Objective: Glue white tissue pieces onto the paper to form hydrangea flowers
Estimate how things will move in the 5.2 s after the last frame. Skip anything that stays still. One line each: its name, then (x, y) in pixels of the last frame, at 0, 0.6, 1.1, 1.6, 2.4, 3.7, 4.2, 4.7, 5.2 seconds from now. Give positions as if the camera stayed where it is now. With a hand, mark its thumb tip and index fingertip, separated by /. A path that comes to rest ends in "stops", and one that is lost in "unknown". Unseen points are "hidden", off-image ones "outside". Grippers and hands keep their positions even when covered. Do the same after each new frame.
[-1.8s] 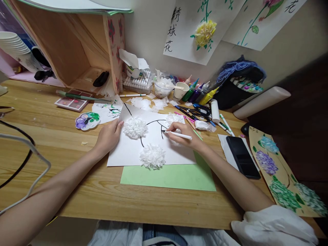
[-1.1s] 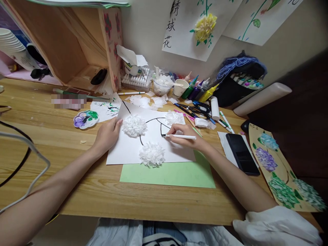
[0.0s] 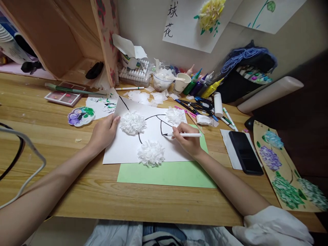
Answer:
white paper with tissue flowers and black branches: (149, 135) (149, 135) (149, 135) (149, 135) (149, 135) (150, 125) (156, 138) (164, 145) (164, 146)
white marker with black tip: (183, 135) (182, 135) (182, 136) (184, 136) (183, 136) (228, 137) (230, 132) (214, 133) (211, 135)
left hand: (119, 119)/(116, 125) (119, 118)/(116, 126) (119, 118)/(116, 125) (119, 118)/(116, 126) (119, 118)/(115, 126) (111, 109)/(111, 116) (122, 119)/(121, 125) (128, 131)/(133, 128) (126, 133)/(137, 124)
right hand: (174, 128)/(178, 138) (173, 129)/(178, 138) (173, 129)/(178, 139) (174, 129)/(179, 139) (173, 130)/(178, 139) (221, 128)/(215, 124) (220, 127)/(220, 125) (206, 130)/(206, 128) (203, 131)/(201, 128)

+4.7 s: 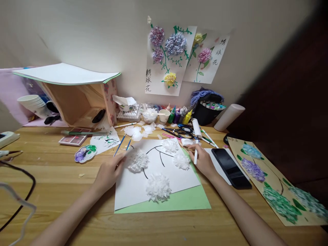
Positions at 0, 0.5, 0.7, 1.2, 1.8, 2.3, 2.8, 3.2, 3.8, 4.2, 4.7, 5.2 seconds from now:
white paper with tissue flowers and black branches: (155, 169) (156, 170) (144, 168) (144, 164) (146, 160) stops
white marker with black tip: (196, 154) (193, 155) (195, 153) (194, 138) (179, 131) (160, 155) (163, 153) (165, 160) (178, 130) stops
small white marker cap: hidden hidden hidden hidden hidden (147, 157) (143, 157) (146, 162) (173, 126) stops
folded white tissue wad: (187, 141) (187, 141) (187, 141) (187, 141) (187, 141) (187, 141) (187, 141) (187, 141) (187, 141) (191, 143) (187, 150) (182, 144)
left hand: (125, 161)/(129, 158) (123, 163)/(132, 154) (115, 154)/(120, 151) (117, 152)/(114, 156) (117, 147)/(115, 138) (148, 157)/(149, 161) (145, 158)/(146, 158) (146, 162)/(149, 165) unknown
right hand: (190, 152)/(189, 150) (188, 153)/(186, 151) (191, 151)/(188, 148) (188, 138)/(187, 136) (174, 132)/(175, 131) (154, 159)/(153, 156) (159, 149)/(154, 156) (157, 160)/(155, 163) (191, 138)/(189, 136) (191, 145)/(194, 142) (184, 144)/(180, 144) (185, 146)/(185, 145)

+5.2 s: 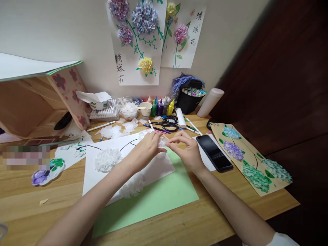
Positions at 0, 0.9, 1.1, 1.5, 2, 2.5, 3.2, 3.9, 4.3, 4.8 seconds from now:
folded white tissue wad: (163, 142) (160, 151) (160, 152) (158, 152) (158, 146) (128, 128) (134, 131) (134, 131) (150, 142) (146, 138)
small torn white tissue piece: hidden hidden hidden hidden (178, 140) (180, 132) (175, 137) (172, 138) (166, 148) (161, 157)
left hand: (165, 150)/(166, 136) (158, 150)/(167, 127) (154, 148)/(166, 126) (156, 149)/(166, 125) (161, 145)/(163, 133) (144, 126)/(139, 120) (149, 131)/(145, 125) (149, 132)/(145, 126) (163, 139)/(163, 136) (165, 136)/(166, 135)
right hand: (167, 143)/(166, 142) (160, 154)/(160, 149) (159, 154)/(159, 148) (158, 156)/(157, 150) (179, 137)/(180, 136) (180, 131)/(180, 132) (179, 131)/(173, 136) (170, 144)/(179, 130) (165, 155)/(164, 134) (163, 165)/(162, 135)

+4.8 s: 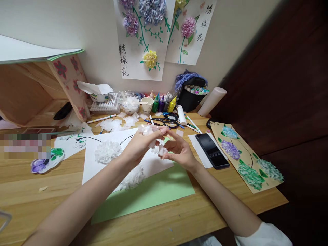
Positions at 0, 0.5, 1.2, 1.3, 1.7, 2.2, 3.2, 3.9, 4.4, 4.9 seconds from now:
folded white tissue wad: (149, 131) (150, 133) (146, 134) (149, 137) (153, 138) (160, 129) (174, 135) stops
small torn white tissue piece: (162, 151) (159, 155) (169, 142) (170, 139) (166, 142) (178, 131) hidden hidden hidden hidden
left hand: (168, 130)/(167, 130) (170, 132)/(167, 137) (169, 133)/(165, 134) (170, 135)/(167, 136) (171, 148)/(163, 145) (166, 130)/(161, 127) (132, 114)/(155, 126) unknown
right hand: (163, 159)/(163, 130) (160, 164)/(164, 132) (167, 149)/(168, 135) (168, 145)/(171, 135) (162, 153)/(164, 146) (181, 127)/(176, 127) (136, 132)/(127, 124) (104, 145)/(94, 119) (116, 140)/(112, 114) (140, 141)/(133, 139)

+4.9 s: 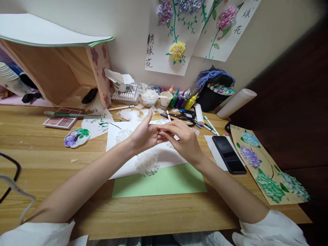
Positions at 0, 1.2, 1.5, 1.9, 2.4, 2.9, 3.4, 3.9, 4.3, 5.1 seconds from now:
left hand: (153, 110)/(172, 130) (130, 157)/(121, 166) (130, 157)/(121, 166) (130, 157)/(121, 166) (130, 156)/(121, 165) (130, 156)/(121, 165) (131, 155)/(121, 165) (131, 155)/(122, 166) stops
right hand: (164, 132)/(157, 128) (159, 158)/(150, 146) (160, 158)/(151, 144) (158, 159)/(152, 144) (157, 159)/(151, 144) (160, 158)/(154, 147) (159, 158)/(155, 143) (160, 159)/(152, 147) (161, 162)/(153, 148) (160, 152)/(155, 136)

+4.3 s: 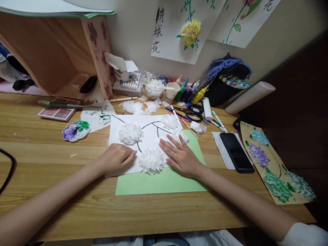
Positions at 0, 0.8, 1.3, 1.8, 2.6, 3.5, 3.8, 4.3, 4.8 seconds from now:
right hand: (167, 159)/(159, 144) (165, 148)/(161, 131) (167, 146)/(164, 130) (164, 150)/(157, 138) (161, 152)/(155, 136) (166, 150)/(160, 139) (165, 150)/(162, 135) (163, 152)/(160, 134) (159, 153)/(155, 135)

